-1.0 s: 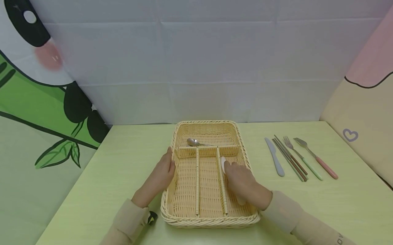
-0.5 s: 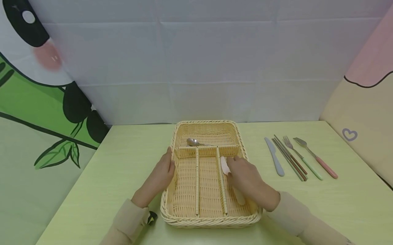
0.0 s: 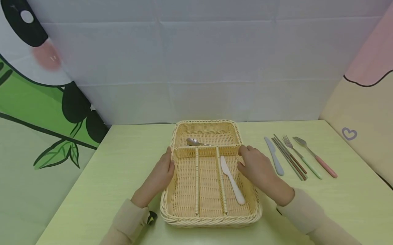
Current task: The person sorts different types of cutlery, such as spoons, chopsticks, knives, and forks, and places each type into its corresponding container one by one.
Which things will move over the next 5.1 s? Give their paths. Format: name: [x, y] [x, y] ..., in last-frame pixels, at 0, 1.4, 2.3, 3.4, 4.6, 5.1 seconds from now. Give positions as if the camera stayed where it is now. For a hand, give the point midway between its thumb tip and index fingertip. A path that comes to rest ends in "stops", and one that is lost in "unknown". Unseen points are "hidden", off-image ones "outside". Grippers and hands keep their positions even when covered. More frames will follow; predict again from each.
right hand: [234, 160] [269, 158] stops

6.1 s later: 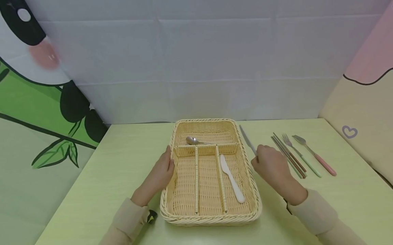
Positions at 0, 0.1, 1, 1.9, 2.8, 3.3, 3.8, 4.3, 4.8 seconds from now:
gray plastic knife: [255, 151] [252, 153] [239, 172] [235, 177] stops
right hand: [256, 162] [253, 164] [237, 174] [233, 174] [234, 168] [250, 160] [270, 159] [283, 162] [290, 168]

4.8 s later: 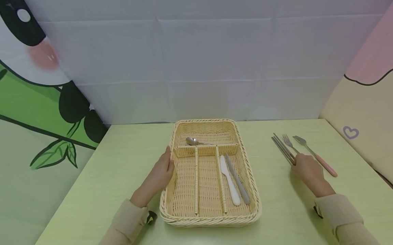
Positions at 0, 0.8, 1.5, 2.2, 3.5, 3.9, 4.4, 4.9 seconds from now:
green-handled metal chopstick: [287, 158] [286, 158] [286, 159] [279, 155] [238, 157] [231, 167] [226, 170] [221, 172]
right hand: [290, 169] [291, 169] [291, 170] [284, 170] [252, 174] [244, 179] [230, 175] [220, 174]

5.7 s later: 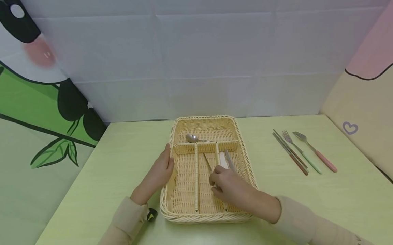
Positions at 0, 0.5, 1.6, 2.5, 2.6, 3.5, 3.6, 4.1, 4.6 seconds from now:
brown-handled metal chopstick: [290, 154] [290, 154] [290, 154] [290, 154] [290, 154] [290, 154] [290, 154] [287, 160] [286, 162]
right hand: [206, 188] [206, 189] [242, 157] [276, 155] [280, 155] [291, 164] stops

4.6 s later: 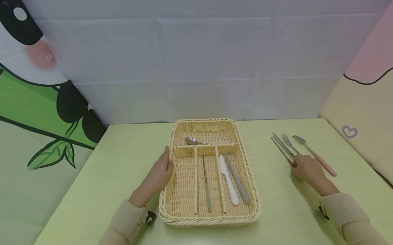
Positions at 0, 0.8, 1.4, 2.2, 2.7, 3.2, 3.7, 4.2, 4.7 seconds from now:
brown-handled metal chopstick: [287, 158] [282, 156] [273, 152] [257, 156] [244, 159] [241, 157] [239, 155] [231, 166] [227, 166]
right hand: [290, 169] [282, 166] [276, 164] [262, 166] [251, 169] [249, 165] [243, 162] [228, 168] [220, 167]

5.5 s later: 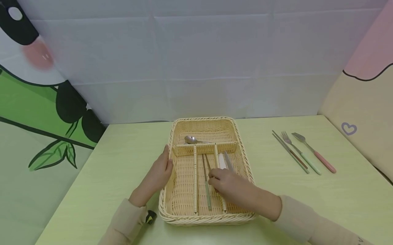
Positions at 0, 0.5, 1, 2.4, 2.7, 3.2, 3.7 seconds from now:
right hand: [207, 184] [210, 192] [210, 187] [251, 154] [261, 153] [277, 154] [286, 157]

